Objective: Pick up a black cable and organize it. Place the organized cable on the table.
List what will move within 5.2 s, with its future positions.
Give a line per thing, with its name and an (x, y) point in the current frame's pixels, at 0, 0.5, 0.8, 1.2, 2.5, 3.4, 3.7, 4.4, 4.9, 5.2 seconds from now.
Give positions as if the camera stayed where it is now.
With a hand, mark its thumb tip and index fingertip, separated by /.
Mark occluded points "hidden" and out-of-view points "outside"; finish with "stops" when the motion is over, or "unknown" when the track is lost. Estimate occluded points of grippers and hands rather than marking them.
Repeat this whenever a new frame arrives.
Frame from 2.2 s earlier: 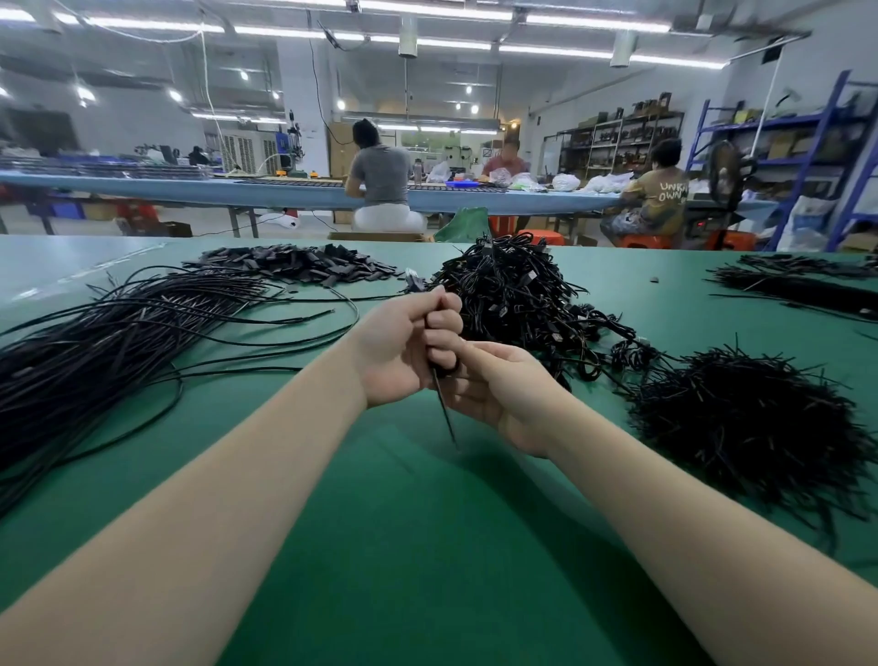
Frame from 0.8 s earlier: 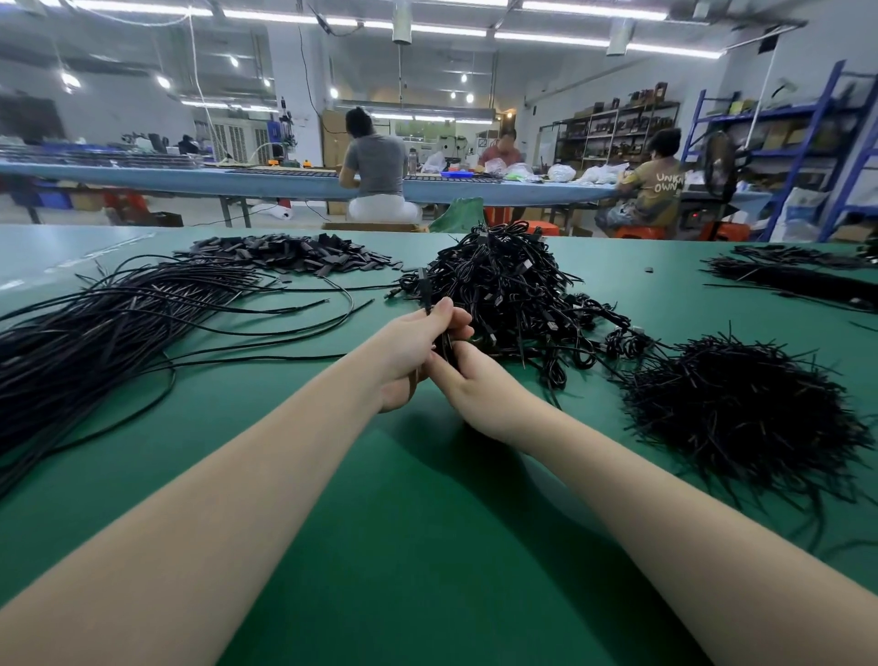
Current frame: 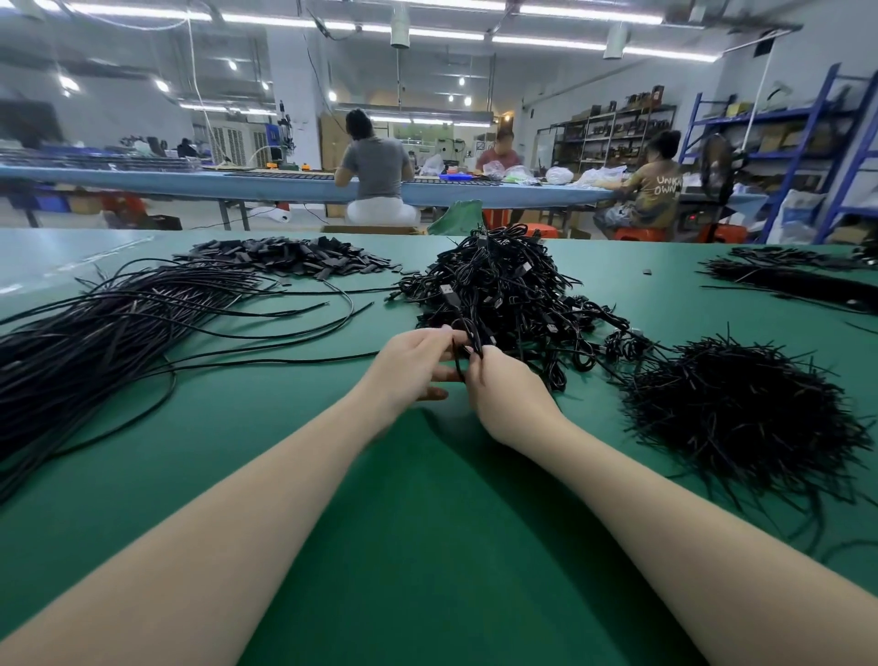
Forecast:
black USB cable: (464, 349) (450, 339) (452, 353) (452, 349) (424, 342) (422, 339) (422, 335) (427, 347) (479, 336) (430, 332)
black twist tie: hidden hidden hidden hidden hidden hidden (464, 282) (429, 341) (476, 331) (435, 341)
left hand: (452, 326)/(475, 338) (448, 316)/(468, 333) (452, 324)/(469, 338) (445, 316)/(455, 355) (431, 343)/(411, 376) (427, 341)/(415, 371) (428, 338)/(413, 368) (444, 355)/(428, 362) (471, 345)/(453, 359) (424, 321)/(434, 346)
right hand: (469, 352)/(476, 377) (440, 343)/(443, 377) (436, 368)/(461, 384) (452, 362)/(469, 382) (653, 354)/(676, 348) (675, 325)/(675, 321) (474, 267)/(476, 269) (435, 333)/(433, 334) (476, 326)/(482, 310) (437, 342)/(462, 339)

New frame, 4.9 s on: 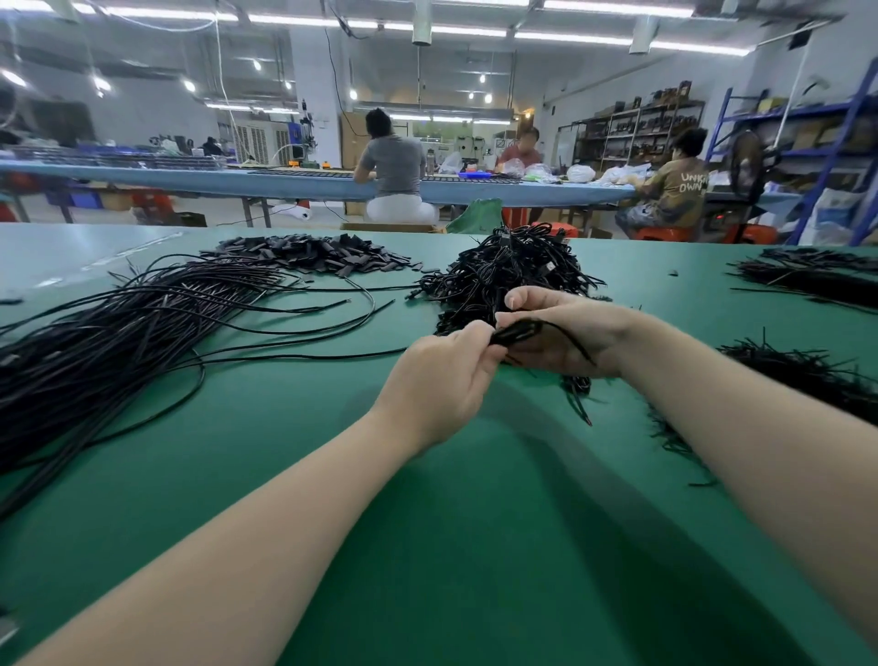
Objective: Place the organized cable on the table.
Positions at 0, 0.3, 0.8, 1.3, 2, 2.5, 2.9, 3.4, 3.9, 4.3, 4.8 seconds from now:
black USB cable: (505, 335) (454, 329) (455, 329) (462, 325) (456, 332) (457, 333) (463, 345) (449, 354) (433, 351) (441, 352) (450, 355)
black twist tie: (502, 330) (459, 339) (460, 339) (472, 336) (466, 328) (462, 335) (468, 329) (461, 338) stops
left hand: (497, 343)/(477, 357) (447, 318)/(457, 344) (451, 323)/(452, 345) (466, 326)/(460, 354) (435, 338)/(480, 317) (463, 344)/(470, 324) (475, 306)/(455, 339) (464, 322)/(450, 342) (472, 318)/(459, 337) (468, 312)/(459, 327) (454, 359)/(475, 330)
right hand: (502, 325)/(508, 308) (460, 340)/(486, 337) (457, 340)/(457, 353) (472, 339)/(474, 353) (473, 335)/(472, 342) (471, 336)/(466, 341) (480, 324)/(484, 335) (463, 336)/(460, 345) (470, 338)/(462, 344) (464, 340)/(461, 340) (469, 343)/(466, 346)

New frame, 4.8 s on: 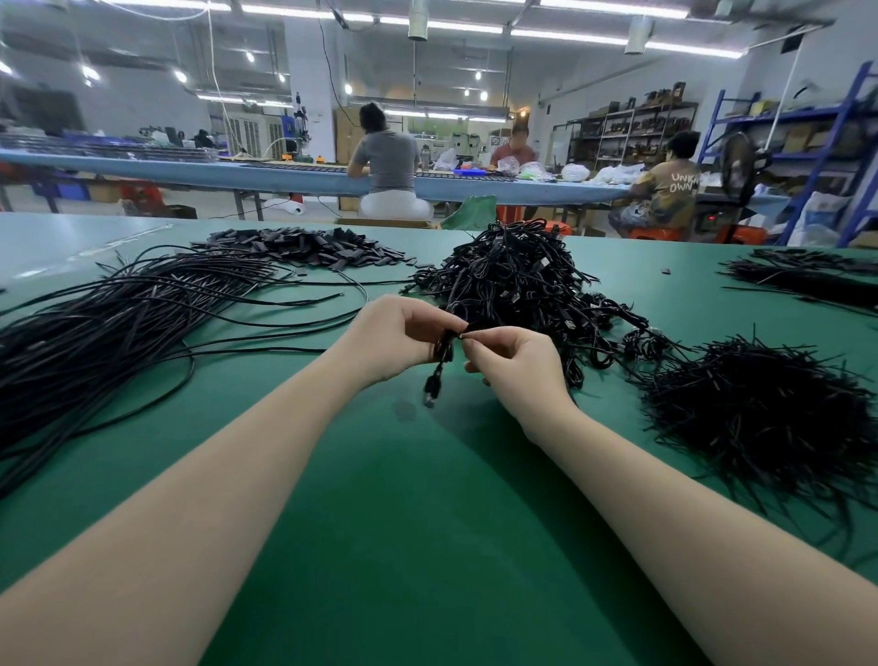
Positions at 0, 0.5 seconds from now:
left hand: (448, 352)/(469, 323) (448, 335)/(441, 328)

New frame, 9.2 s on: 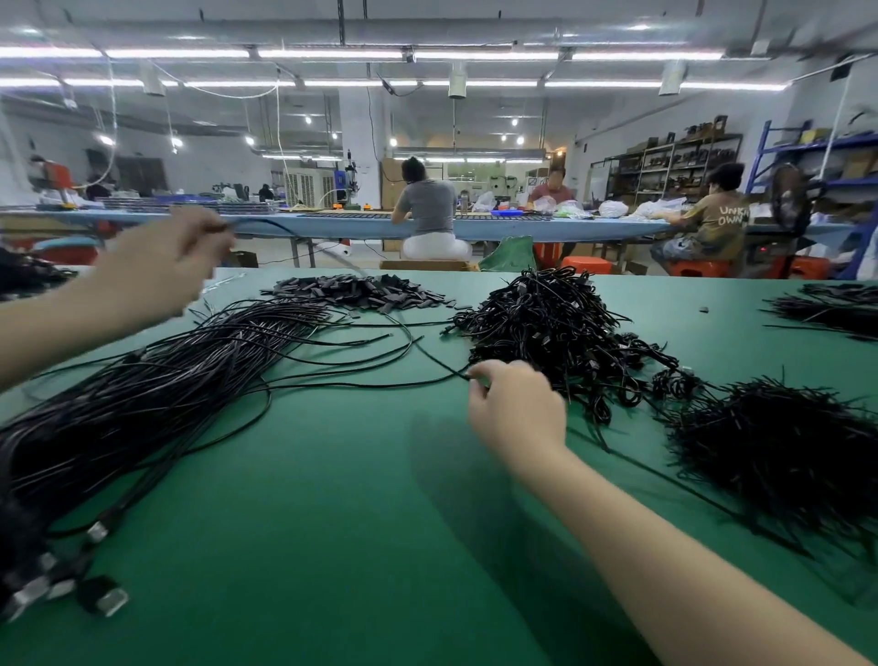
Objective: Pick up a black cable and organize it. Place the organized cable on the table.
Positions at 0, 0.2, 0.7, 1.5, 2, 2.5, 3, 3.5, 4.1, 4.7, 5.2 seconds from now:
black USB cable: (391, 316) (456, 354) (463, 335) (409, 302) (410, 299) (437, 299) (475, 348) (472, 349) (477, 350) (493, 397) (465, 370)
left hand: (226, 228)/(236, 236) (413, 336)/(430, 335) (458, 264)/(497, 292) (425, 227)/(430, 273) (413, 200)/(411, 218) (442, 235)/(472, 254) (492, 297)/(503, 319) (481, 300)/(494, 339) (490, 314)/(509, 343) (470, 416)/(470, 392) (463, 376)/(447, 403)
right hand: (470, 378)/(472, 359) (452, 334)/(462, 292) (463, 336)/(450, 359) (480, 353)/(508, 391) (461, 374)/(473, 413) (453, 368)/(447, 396) (480, 345)/(478, 363) (480, 353)/(468, 362) (461, 359)/(469, 387) (495, 400)/(517, 410) (666, 473)/(661, 452)

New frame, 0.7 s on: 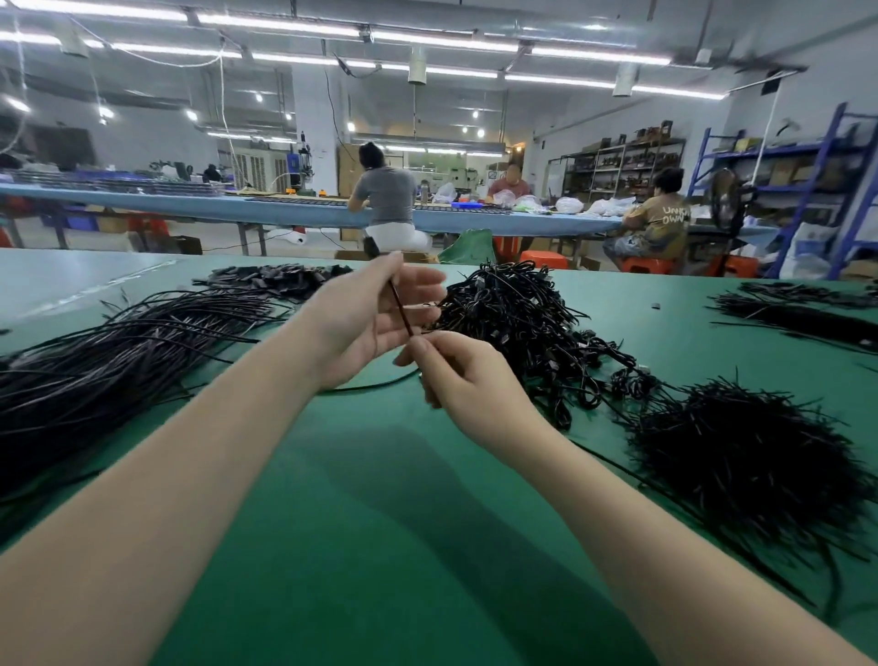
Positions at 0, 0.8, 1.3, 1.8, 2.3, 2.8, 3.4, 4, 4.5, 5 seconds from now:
black USB cable: (413, 338) (346, 301) (347, 297) (382, 297) (427, 353) (424, 354) (430, 355) (448, 404) (418, 374) (420, 377)
left hand: (409, 256)/(452, 290) (360, 210)/(366, 268) (347, 177)/(341, 197) (388, 222)/(422, 245) (446, 295)/(459, 321) (434, 299)/(449, 342) (445, 314)/(465, 346) (423, 425)/(423, 398) (415, 381)/(398, 412) (419, 387)/(398, 417)
right hand: (413, 340)/(398, 366) (432, 359)/(463, 401) (411, 383)/(425, 427) (402, 376)/(394, 409) (433, 349)/(431, 370) (433, 357)/(419, 368) (411, 365)/(420, 397) (451, 407)/(475, 418) (631, 488)/(626, 464) (666, 522)/(653, 521)

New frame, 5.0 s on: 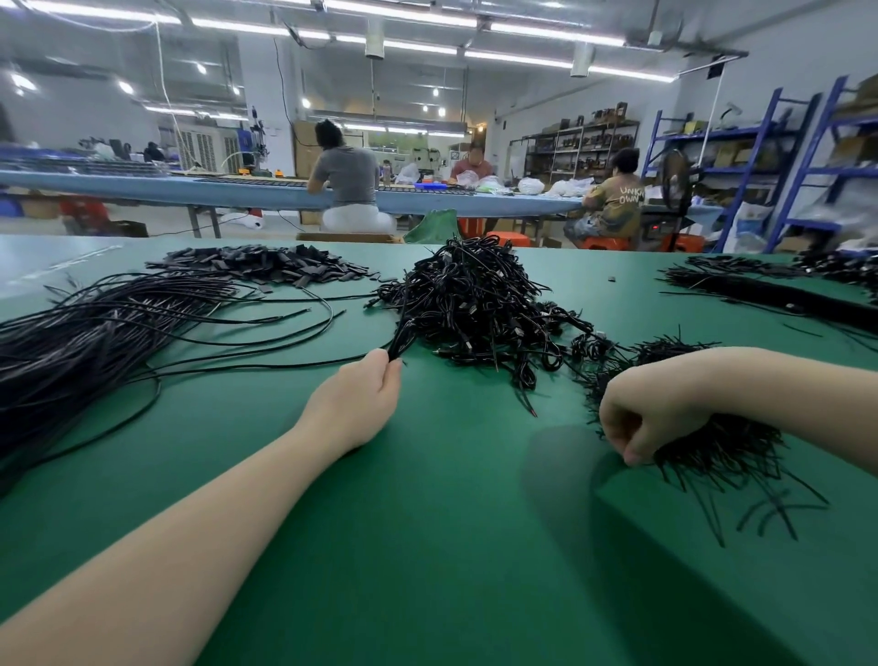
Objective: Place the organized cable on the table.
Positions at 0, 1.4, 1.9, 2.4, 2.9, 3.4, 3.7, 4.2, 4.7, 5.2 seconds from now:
black USB cable: (395, 346) (396, 347) (398, 347) (397, 358) (398, 361) (469, 371) (409, 341) (411, 355) (407, 330) (417, 340)
black twist tie: hidden hidden (488, 365) (401, 378) (386, 350) (463, 360) (421, 351) (424, 350) (422, 335) (430, 337)
left hand: (395, 356)/(376, 386) (397, 356)/(376, 384) (399, 356)/(379, 384) (402, 363)/(396, 376) (401, 366)/(398, 365) (462, 363)/(444, 365) (419, 344)/(418, 364) (422, 337)/(419, 368) (408, 299)/(422, 337) (425, 359)/(435, 340)
right hand: (621, 462)/(610, 463) (583, 402)/(583, 407) (492, 361)/(487, 359) (393, 338)/(387, 332) (396, 349)/(387, 346) (473, 357)/(461, 332) (419, 355)/(413, 348) (425, 346)/(426, 359) (430, 337)/(435, 341) (442, 341)/(446, 343)

